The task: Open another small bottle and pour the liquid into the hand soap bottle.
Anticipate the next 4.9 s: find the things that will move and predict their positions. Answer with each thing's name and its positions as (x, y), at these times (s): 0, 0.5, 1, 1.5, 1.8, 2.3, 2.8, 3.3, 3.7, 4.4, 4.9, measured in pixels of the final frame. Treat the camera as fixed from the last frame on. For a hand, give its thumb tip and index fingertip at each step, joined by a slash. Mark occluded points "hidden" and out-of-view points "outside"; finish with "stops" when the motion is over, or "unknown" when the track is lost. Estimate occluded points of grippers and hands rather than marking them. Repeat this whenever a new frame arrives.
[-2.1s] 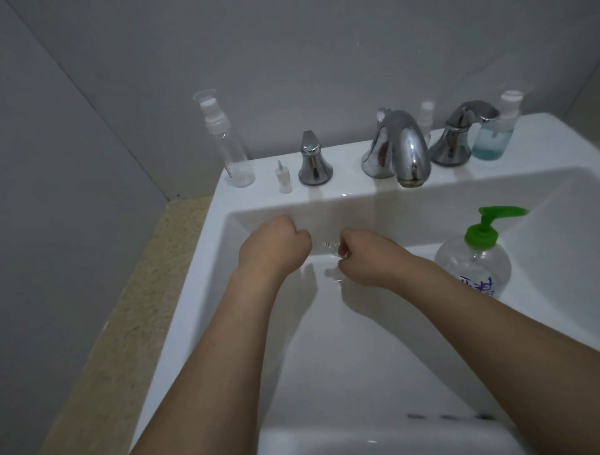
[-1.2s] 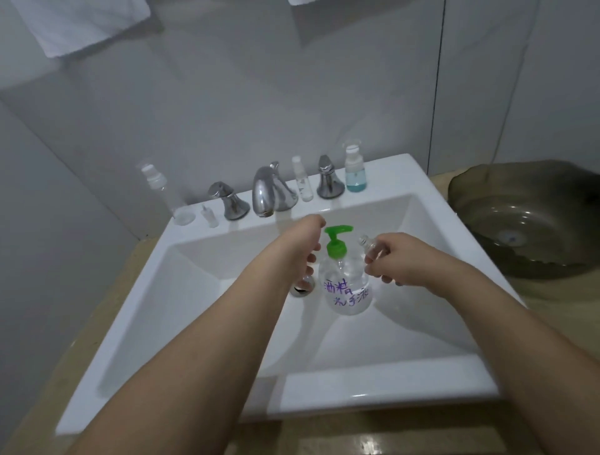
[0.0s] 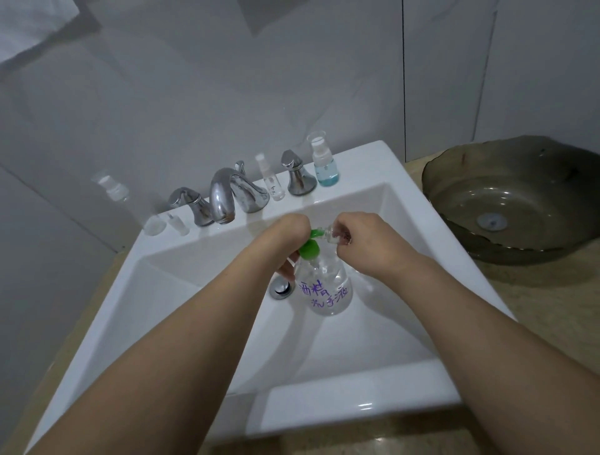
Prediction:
left hand: (298, 236)/(309, 255) (305, 211)/(304, 252) (301, 225)/(307, 249) (314, 207)/(306, 243) (310, 231)/(314, 247) (308, 199)/(315, 238) (307, 208)/(315, 232) (308, 188)/(313, 228) (310, 219)/(318, 233) (310, 201)/(317, 220) (310, 224)/(321, 232)
right hand: (344, 243)/(332, 237) (341, 235)/(331, 228) (344, 241)/(333, 234) (341, 234)/(328, 219) (342, 244)/(331, 230) (336, 236)/(328, 225) (340, 243)/(333, 236) (334, 237)/(329, 227) (339, 243)/(334, 237) (335, 239)/(332, 233) (340, 245)/(334, 239)

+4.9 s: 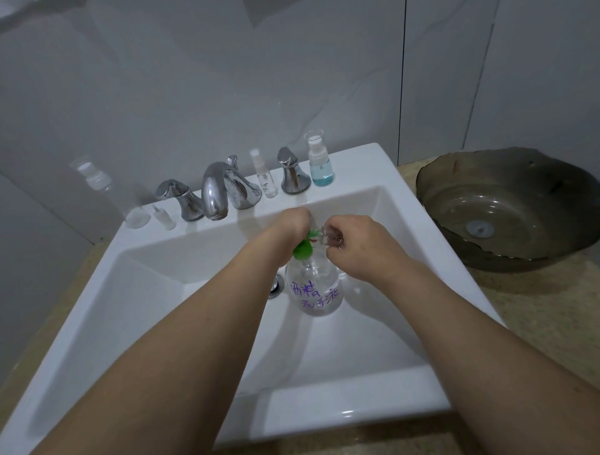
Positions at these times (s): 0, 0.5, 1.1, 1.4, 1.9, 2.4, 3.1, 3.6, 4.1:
left hand: (304, 223)/(315, 233) (306, 204)/(314, 220) (308, 208)/(317, 222) (311, 195)/(318, 215) (311, 212)/(316, 226) (313, 196)/(321, 217) (310, 190)/(322, 211) (312, 222)/(318, 233) (315, 202)/(322, 223)
right hand: (333, 246)/(328, 240) (332, 240)/(327, 232) (331, 244)/(327, 237) (331, 239)/(327, 232) (332, 246)/(330, 242) (330, 237)/(323, 229) (327, 239)/(317, 215) (331, 246)/(329, 241) (327, 238)/(321, 228)

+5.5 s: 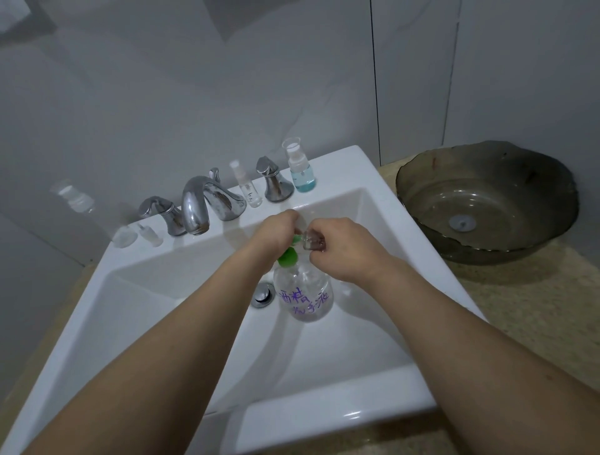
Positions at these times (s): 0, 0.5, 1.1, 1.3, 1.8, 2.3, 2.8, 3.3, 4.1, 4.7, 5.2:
left hand: (296, 212)/(303, 231) (297, 212)/(303, 224) (293, 197)/(306, 218) (294, 195)/(307, 215) (294, 218)/(301, 230) (284, 208)/(298, 221) (289, 207)/(300, 225) (296, 223)/(305, 233) (295, 229)/(302, 234) (285, 207)/(297, 208) (293, 231)/(305, 236)
right hand: (316, 251)/(310, 244) (314, 243)/(307, 232) (312, 242)/(304, 231) (313, 241)/(305, 230) (314, 249)/(311, 243) (314, 242)/(304, 231) (314, 245)/(306, 236) (317, 251)/(311, 243) (315, 248)/(311, 238) (314, 241)/(307, 233) (316, 250)/(312, 243)

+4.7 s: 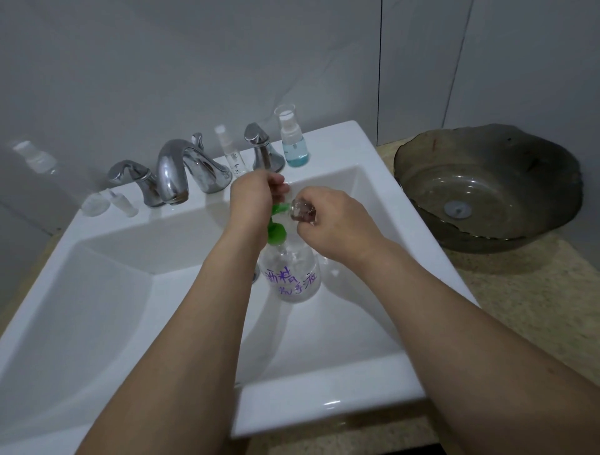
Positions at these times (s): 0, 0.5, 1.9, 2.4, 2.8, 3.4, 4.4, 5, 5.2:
small clear bottle: (302, 211) (303, 218) (304, 217) (304, 222) (305, 218) (303, 221) (303, 219) (305, 215) (315, 201)
left hand: (274, 181)/(288, 183) (282, 208)/(294, 214) (279, 188)/(289, 205) (279, 200)/(287, 214) (277, 189)/(287, 208) (276, 200)/(288, 212) (278, 200)/(289, 214) (271, 178)/(287, 197) (266, 176)/(289, 200)
right hand: (304, 220)/(296, 211) (306, 230)/(301, 222) (303, 228)/(300, 225) (309, 233)/(300, 222) (308, 229)/(299, 220) (307, 231)/(298, 222) (307, 232)/(296, 221) (306, 226)/(297, 218) (313, 215)/(310, 206)

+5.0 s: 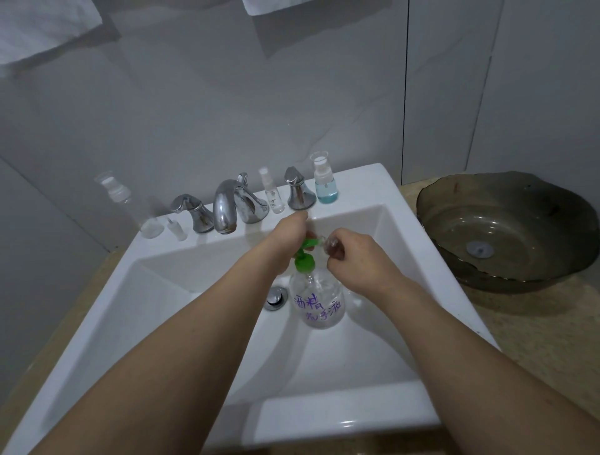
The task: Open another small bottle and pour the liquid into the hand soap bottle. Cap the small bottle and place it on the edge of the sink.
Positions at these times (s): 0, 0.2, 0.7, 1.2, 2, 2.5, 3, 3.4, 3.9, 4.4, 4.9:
small clear bottle: (333, 248) (343, 235) (325, 243) (226, 277) (226, 263) (225, 276) (222, 282) stops
small white spray cap: (176, 230) (176, 230) (176, 230) (176, 230) (169, 229) (187, 255) (188, 262) (195, 267) stops
left hand: (304, 213)/(317, 231) (300, 211)/(319, 233) (260, 242)/(279, 271) (188, 273)/(197, 280) (168, 224)/(170, 235) (188, 256)/(185, 252) (187, 259)/(189, 264) (202, 264)/(198, 270) (205, 268)/(202, 270) (206, 259)/(197, 276) (204, 266)/(205, 265)
right hand: (334, 258)/(326, 249) (340, 248)/(338, 240) (304, 246)/(313, 246) (212, 287)/(219, 287) (218, 275)/(226, 277) (221, 288)/(226, 285) (222, 294)/(222, 290) (214, 292)/(213, 287) stops

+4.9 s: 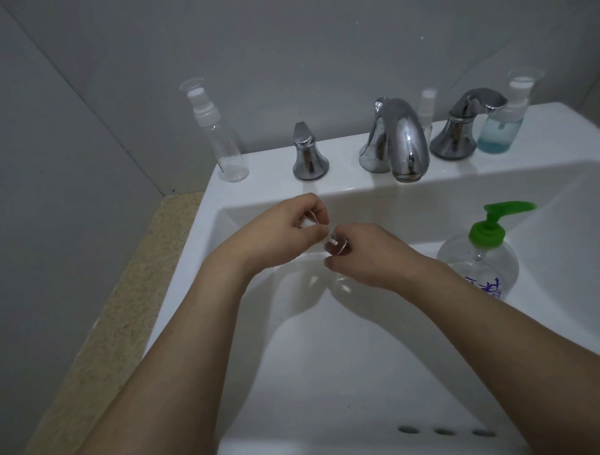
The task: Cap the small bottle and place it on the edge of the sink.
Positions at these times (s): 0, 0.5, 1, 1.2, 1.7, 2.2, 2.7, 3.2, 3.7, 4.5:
small clear bottle: (337, 244) (337, 243) (337, 243) (337, 244) (337, 244) (337, 245) (336, 245) (336, 245) (328, 228) (270, 157)
small white spray cap: (315, 226) (314, 225) (314, 225) (313, 226) (314, 226) (314, 228) (315, 228) (315, 231) (305, 206) (263, 132)
left hand: (326, 226)/(327, 224) (324, 223)/(323, 226) (322, 224)/(324, 224) (319, 224)/(322, 225) (327, 222)/(325, 220) (324, 227)/(324, 227) (325, 223)/(322, 227) (325, 232)/(322, 233) (319, 215)/(310, 211) (280, 165)/(266, 147)
right hand: (327, 258)/(330, 252) (329, 257)/(330, 250) (329, 257)/(328, 251) (329, 259)/(327, 252) (328, 258)/(329, 253) (327, 259)/(331, 255) (327, 259)/(331, 254) (326, 263)/(345, 259) (311, 239)/(322, 220) (310, 233)/(311, 209)

